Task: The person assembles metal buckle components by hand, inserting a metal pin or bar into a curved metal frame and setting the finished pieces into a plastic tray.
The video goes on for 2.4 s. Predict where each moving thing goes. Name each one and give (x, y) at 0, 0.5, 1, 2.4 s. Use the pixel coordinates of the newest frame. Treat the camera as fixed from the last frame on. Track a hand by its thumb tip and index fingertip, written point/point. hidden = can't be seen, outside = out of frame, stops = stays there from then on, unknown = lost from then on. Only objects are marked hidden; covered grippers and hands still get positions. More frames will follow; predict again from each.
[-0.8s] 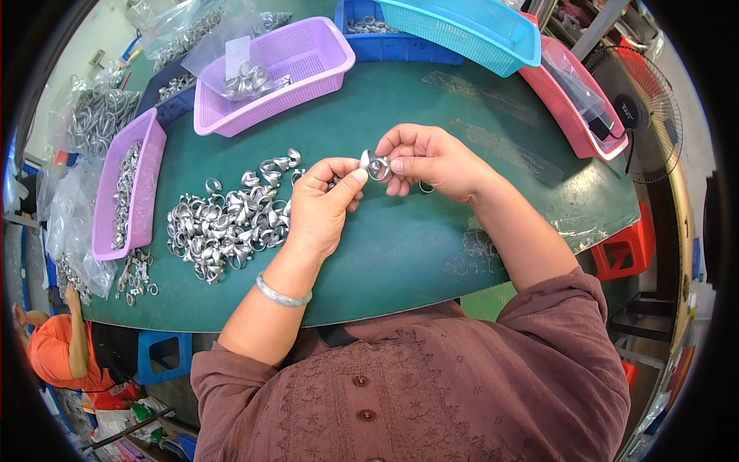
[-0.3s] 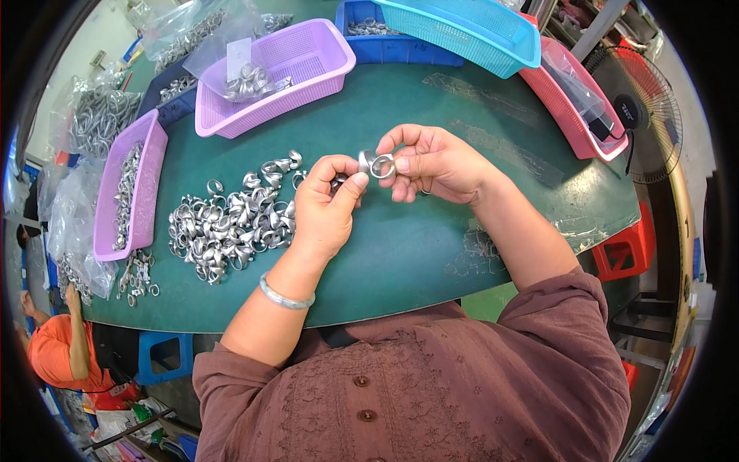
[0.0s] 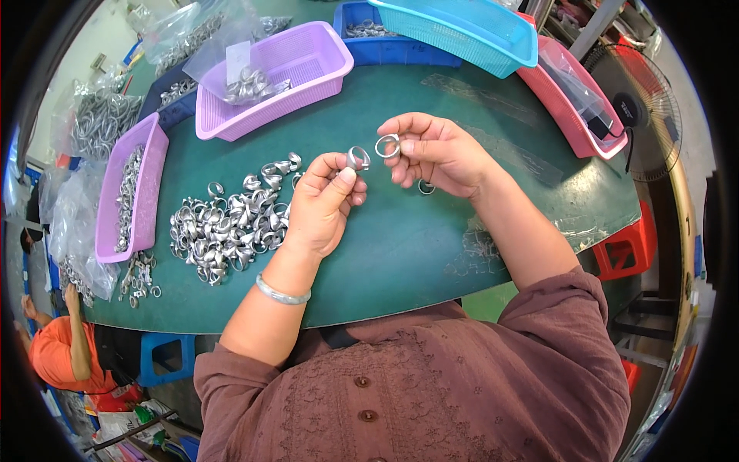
silver metal ring buckle: (388, 146) (391, 152) (381, 160) (433, 171)
silver curved buckle pieces: (358, 159) (351, 174) (363, 198) (364, 172)
left hand: (350, 169)/(351, 163) (343, 170)/(350, 160) (351, 171)/(370, 175) (369, 181)/(367, 164)
right hand: (404, 144)/(385, 135) (403, 151)/(385, 139) (391, 166)/(373, 133) (433, 130)/(415, 114)

